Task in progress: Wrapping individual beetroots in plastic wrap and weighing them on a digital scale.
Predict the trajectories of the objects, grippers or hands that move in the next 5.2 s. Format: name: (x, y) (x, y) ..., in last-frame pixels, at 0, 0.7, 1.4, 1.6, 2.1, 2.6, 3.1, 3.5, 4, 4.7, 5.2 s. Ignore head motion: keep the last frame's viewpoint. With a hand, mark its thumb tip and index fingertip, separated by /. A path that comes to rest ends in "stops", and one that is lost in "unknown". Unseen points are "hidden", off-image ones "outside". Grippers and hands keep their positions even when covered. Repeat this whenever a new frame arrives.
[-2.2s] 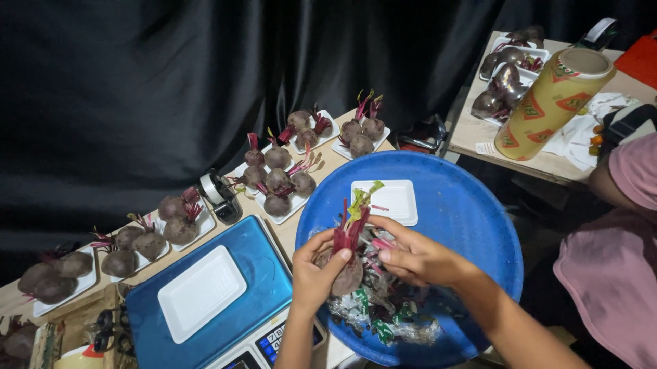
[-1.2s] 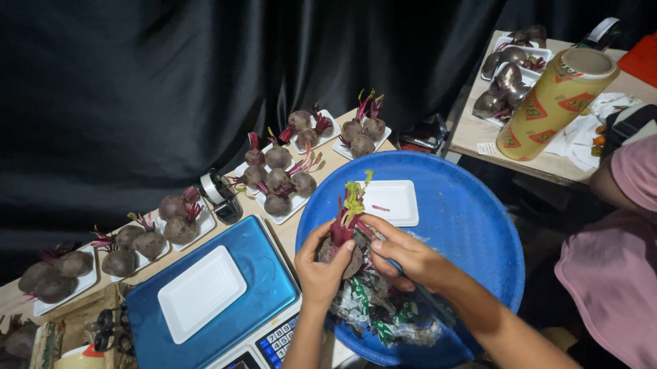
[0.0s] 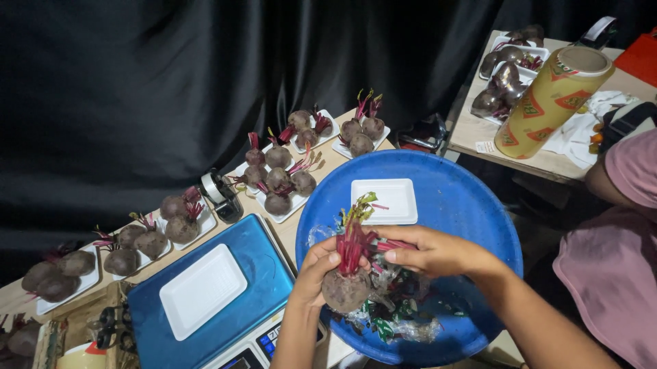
beetroot with red stems and green shoots: (346, 288) (339, 265) (339, 265) (335, 261) (343, 275) (343, 281) (346, 280) (347, 280) (340, 283) (344, 282) (345, 282)
blue-handled knife: (388, 249) (408, 227) (392, 240) (397, 233) (382, 247) (382, 251) (377, 249) (377, 246) (396, 250) (376, 256) (397, 260)
left hand: (342, 256)/(359, 242) (337, 236)/(336, 223) (334, 235)/(339, 222) (324, 229)/(333, 220) (346, 236)/(358, 228) (348, 242)/(362, 236) (351, 243)/(360, 231) (349, 242)/(361, 231) (341, 244)/(357, 238) stops
right hand: (387, 256)/(361, 234) (401, 235)/(385, 211) (384, 247)/(361, 229) (395, 232)/(376, 213) (385, 255)/(363, 221) (385, 255)/(368, 226) (374, 251)/(362, 235) (376, 251)/(361, 233) (398, 255)/(372, 211) (375, 261)/(355, 235) (383, 252)/(372, 241)

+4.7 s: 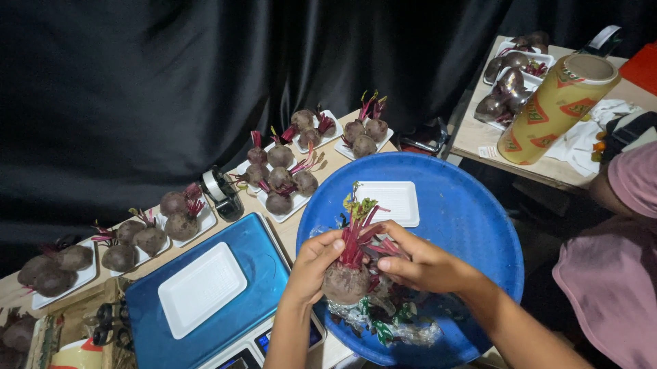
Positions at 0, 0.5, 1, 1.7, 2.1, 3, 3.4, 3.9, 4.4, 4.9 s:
beetroot with red stems and green shoots: (346, 282) (347, 282) (343, 284) (354, 280) (348, 269) (351, 262) (352, 263) (363, 274) (359, 274) (354, 277)
blue-handled knife: (380, 257) (399, 262) (435, 280) (416, 290) (412, 284) (403, 284) (381, 242) (373, 237) (410, 281) (406, 273)
left hand: (344, 242)/(357, 233) (344, 241)/(359, 234) (338, 243)/(355, 238) (356, 245)/(365, 234) (347, 235)/(351, 222) (347, 236)/(346, 218) (349, 235)/(349, 218) (356, 236)/(360, 223) (350, 236)/(355, 226) (341, 240)/(346, 230)
right hand: (379, 262)/(358, 236) (386, 253)/(375, 242) (401, 233)/(389, 220) (380, 233)/(368, 230) (384, 245)/(375, 236) (369, 247)/(359, 223) (366, 243)/(358, 225) (375, 241)/(370, 224) (380, 249)/(367, 220) (383, 238)/(371, 214)

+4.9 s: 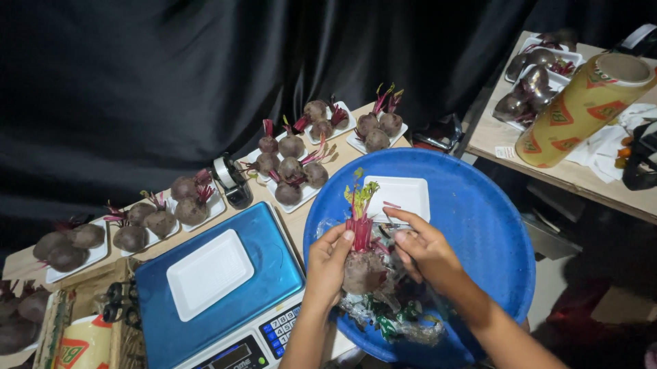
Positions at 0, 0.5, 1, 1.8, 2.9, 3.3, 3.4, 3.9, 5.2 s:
beetroot with red stems and green shoots: (362, 272) (359, 278) (349, 280) (330, 287) (332, 282) (332, 282) (332, 282) (334, 283) (215, 278)
blue-handled knife: (417, 272) (416, 289) (402, 252) (383, 287) (394, 291) (398, 299) (396, 297) hidden (393, 269)
left hand: (352, 234)/(357, 224) (348, 240)/(354, 230) (334, 243)/(340, 232) (316, 250)/(330, 240) (324, 247)/(335, 237) (324, 247)/(334, 237) (323, 247)/(334, 237) (325, 246)/(335, 237) (190, 271)/(202, 276)
right hand: (395, 235)/(384, 210) (381, 251)/(366, 230) (378, 237)/(371, 217) (362, 261)/(338, 235) (359, 254)/(343, 228) (356, 255)/(342, 238) (354, 257)/(342, 238) (369, 239)/(364, 219) (252, 275)/(244, 263)

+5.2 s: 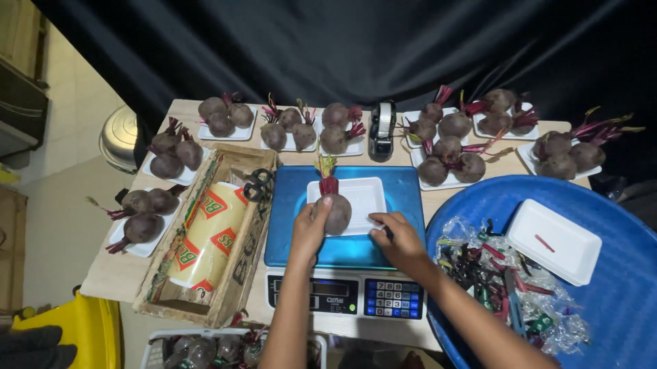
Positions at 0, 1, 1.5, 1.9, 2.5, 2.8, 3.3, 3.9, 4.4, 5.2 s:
beetroot with red stems and green shoots: (334, 213) (326, 207) (318, 209) stops
left hand: (330, 198)/(327, 205) (346, 207)/(312, 194) (343, 216)/(301, 193) (416, 316)/(401, 289) outside/(411, 366) outside outside outside outside outside
right hand: (374, 231)/(371, 216) (363, 236)/(364, 224) (410, 256)/(408, 239) (487, 284)/(483, 267) (455, 330)/(451, 325) (423, 359)/(434, 355) outside outside outside outside

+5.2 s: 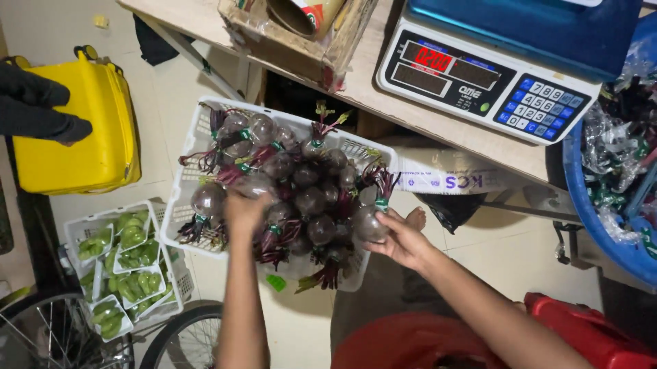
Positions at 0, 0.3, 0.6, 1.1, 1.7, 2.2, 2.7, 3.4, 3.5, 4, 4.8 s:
plastic-wrapped beetroot with red stems: (370, 222) (360, 211) (374, 211) (416, 213) outside outside outside outside stops
plastic-wrapped round beetroot: (256, 189) (373, 232) (387, 241) (412, 243) (636, 231) outside outside stops
plastic-wrapped beetroot with dark stems: (234, 127) (234, 127) (234, 127) (255, 131) (455, 176) (652, 113) outside outside outside outside outside
strip of green tape: hidden hidden hidden hidden hidden (632, 129) outside outside outside outside outside
left hand: (273, 201)/(250, 194) (398, 252)/(366, 221) (323, 164)/(300, 152) (263, 148)/(244, 121) (455, 194)/(431, 153) (624, 105)/(595, 98) outside outside outside outside outside
right hand: (377, 216)/(373, 210) (372, 206)/(370, 211) (383, 203)/(370, 211) (409, 204)/(387, 211) (600, 179)/(552, 172) outside outside outside outside outside outside

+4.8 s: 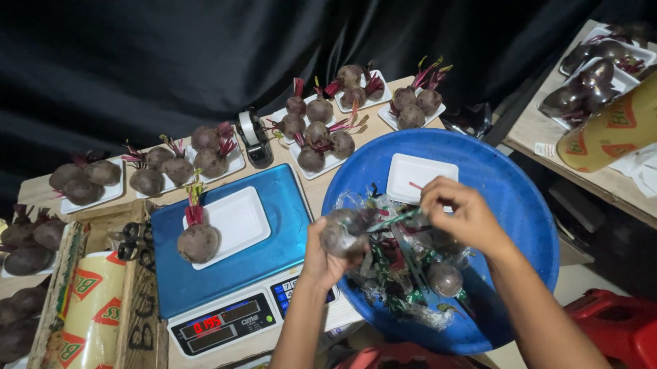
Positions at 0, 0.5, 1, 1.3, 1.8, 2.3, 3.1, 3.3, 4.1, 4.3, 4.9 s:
plastic-wrapped beetroot with dark stems: (343, 234) (340, 227) (356, 228) (365, 239) (346, 227) (347, 209) (348, 215) (353, 222) (310, 217) (321, 220) (339, 229)
strip of green tape: (398, 218) (431, 185) hidden hidden hidden hidden hidden hidden hidden hidden hidden
left hand: (322, 213)/(352, 218) (324, 219)/(338, 214) (346, 222)/(348, 212) (357, 227)/(366, 212) (329, 219)/(337, 203) (347, 214)/(333, 197) (339, 221)/(333, 199) (350, 233)/(342, 199) (291, 203)/(315, 200) (297, 202)/(326, 200) (312, 213)/(340, 210)
right hand: (426, 211)/(423, 213) (460, 183)/(456, 181) (421, 216)/(418, 210) (394, 232)/(386, 222) (384, 230)/(385, 224) (378, 261)/(377, 257) (380, 228)/(387, 224) (404, 206)/(396, 206) (395, 253)/(397, 257) (404, 224)/(399, 218) (384, 196)/(386, 197)

